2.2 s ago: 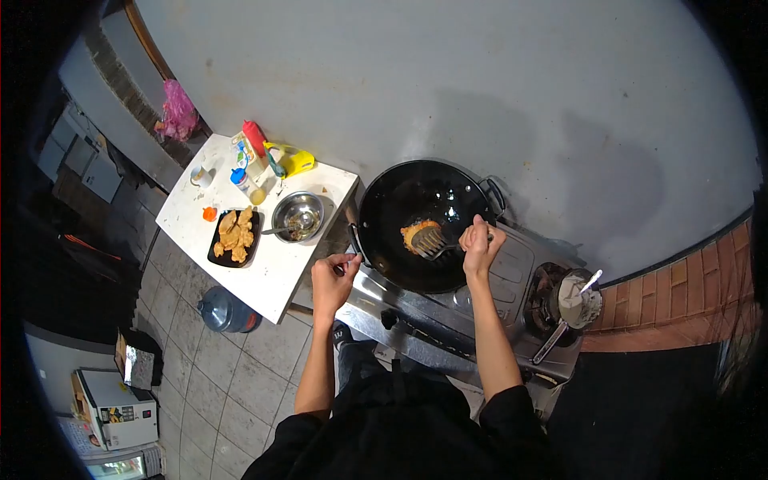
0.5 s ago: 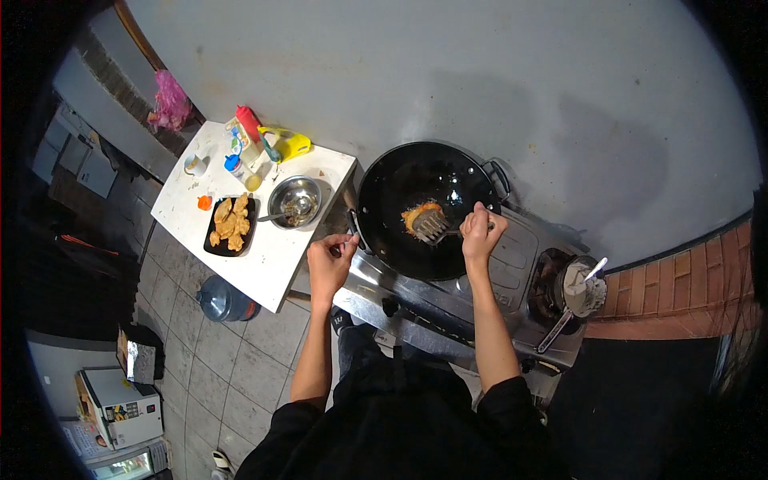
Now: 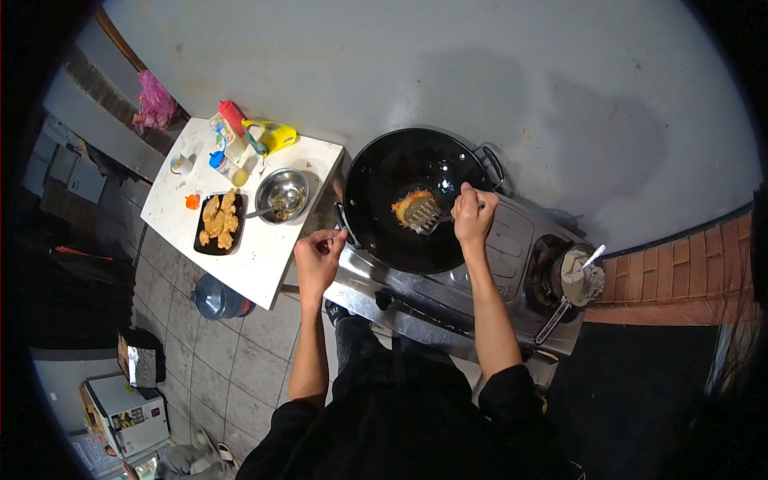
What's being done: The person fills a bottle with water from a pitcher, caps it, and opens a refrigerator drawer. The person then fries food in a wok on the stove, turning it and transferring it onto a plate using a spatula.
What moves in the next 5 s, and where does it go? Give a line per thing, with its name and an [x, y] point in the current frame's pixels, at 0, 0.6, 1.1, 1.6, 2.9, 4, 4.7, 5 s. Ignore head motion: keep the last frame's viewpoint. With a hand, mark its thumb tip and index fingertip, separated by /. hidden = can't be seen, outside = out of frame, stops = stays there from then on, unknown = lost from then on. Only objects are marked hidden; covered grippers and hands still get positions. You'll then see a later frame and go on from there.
right hand: [465, 184]/[464, 211] [470, 181]/[468, 209] [461, 182]/[460, 203] [459, 182]/[460, 203] [466, 188]/[464, 214] [454, 176]/[456, 196] stops

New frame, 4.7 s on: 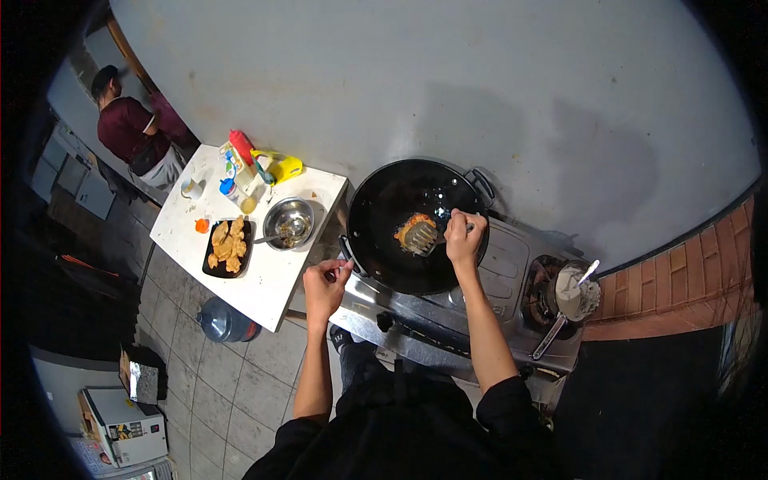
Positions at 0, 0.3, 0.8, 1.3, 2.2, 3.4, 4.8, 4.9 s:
slotted metal spatula: [431, 240] [431, 239] [420, 236] [415, 234] [425, 234] [431, 242] [441, 238] [457, 242]
right hand: [454, 211]/[452, 230] [446, 208]/[449, 226] [428, 217]/[435, 235] [413, 207]/[428, 221] [448, 209]/[453, 233] [445, 207]/[450, 225] [474, 207]/[472, 234] [474, 204]/[479, 228]

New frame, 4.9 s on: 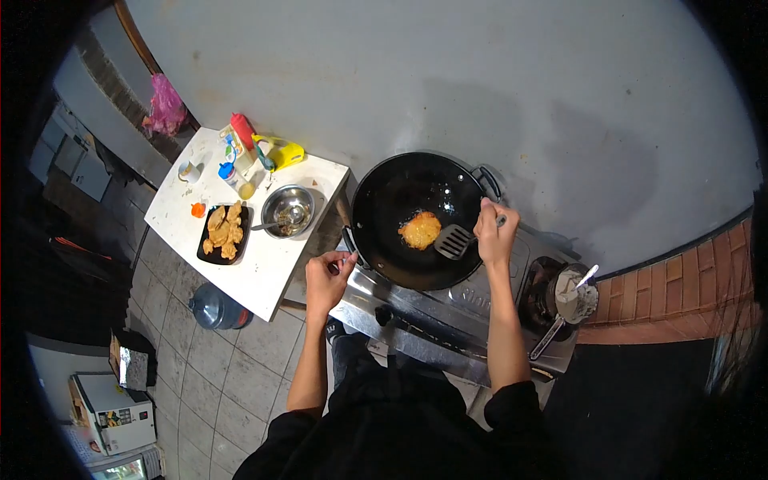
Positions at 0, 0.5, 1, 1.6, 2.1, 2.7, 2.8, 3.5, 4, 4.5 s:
slotted metal spatula: [463, 239] [440, 247] [433, 217] [460, 249] [439, 251] [438, 238] stops
golden fried fritter: [420, 230] [414, 230] [405, 210] [414, 231] [414, 231] [412, 219] [412, 218] [413, 233] stops
right hand: [483, 202]/[486, 226] [469, 200]/[470, 224] [467, 178]/[463, 207] [480, 199]/[482, 221] [471, 196]/[469, 221] [479, 203]/[477, 231] [484, 199]/[482, 229] [474, 200]/[473, 229] stops

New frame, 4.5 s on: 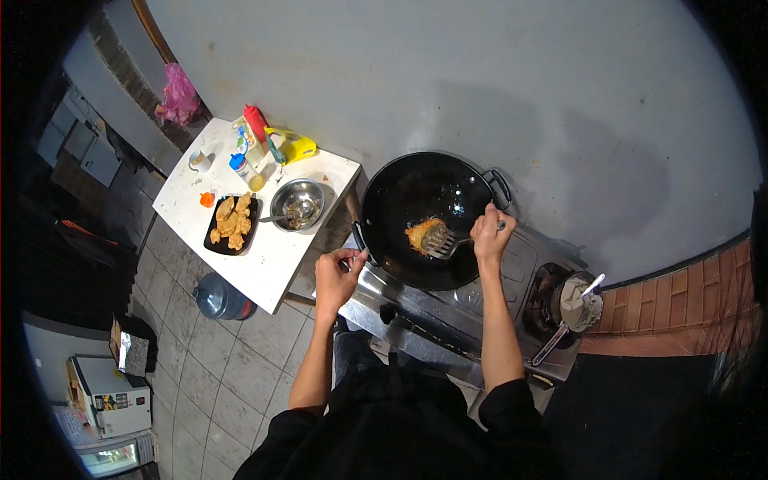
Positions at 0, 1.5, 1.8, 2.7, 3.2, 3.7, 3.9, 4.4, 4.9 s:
slotted metal spatula: [450, 242] [447, 238] [445, 239] [463, 246] [450, 241] [428, 242] [426, 241] [427, 265] [436, 257]
golden fried fritter: [421, 234] [421, 234] [421, 234] [421, 234] [419, 232] [402, 231] [403, 233] [400, 242] [409, 241]
left hand: [365, 253]/[357, 257] [367, 254]/[358, 255] [364, 262]/[358, 263] [391, 322]/[378, 316] [384, 321]/[380, 317] [371, 295]/[365, 293] [357, 270]/[354, 268] [365, 256]/[360, 258] [364, 255]/[359, 258]
right hand: [488, 205]/[480, 230] [473, 202]/[472, 226] [475, 204]/[476, 230] [480, 203]/[485, 222] [469, 196]/[471, 219] [431, 232]/[440, 246] [429, 245]/[434, 255] [440, 289]/[436, 296] [468, 277]/[452, 267]

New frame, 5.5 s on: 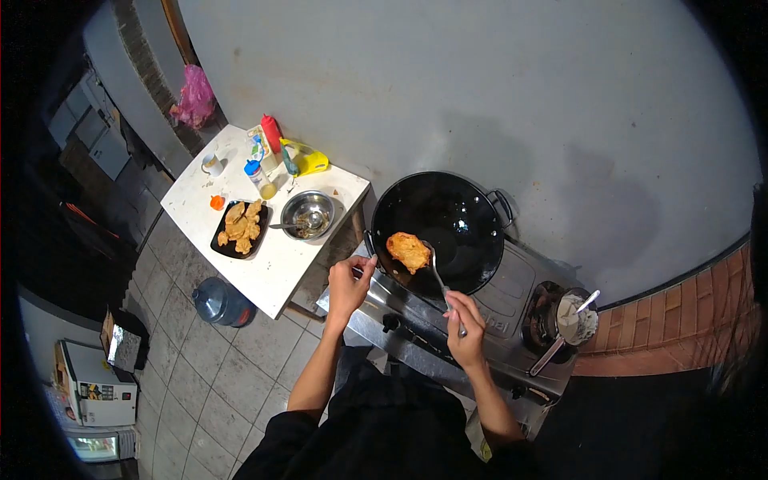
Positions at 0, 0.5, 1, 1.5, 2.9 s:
slotted metal spatula: [434, 271] [433, 273] [438, 266] [433, 261] [266, 201]
golden fried fritter: [408, 251] [406, 250] [408, 249] [402, 246] [255, 205]
left hand: [374, 258]/[368, 264] [376, 257]/[368, 266] [375, 257]/[368, 266] [375, 259]/[368, 267] [239, 262]/[243, 267]
right hand: [455, 309]/[449, 297] [446, 316]/[444, 302] [476, 293]/[461, 285] [487, 270]/[466, 272] [302, 178]/[293, 189]

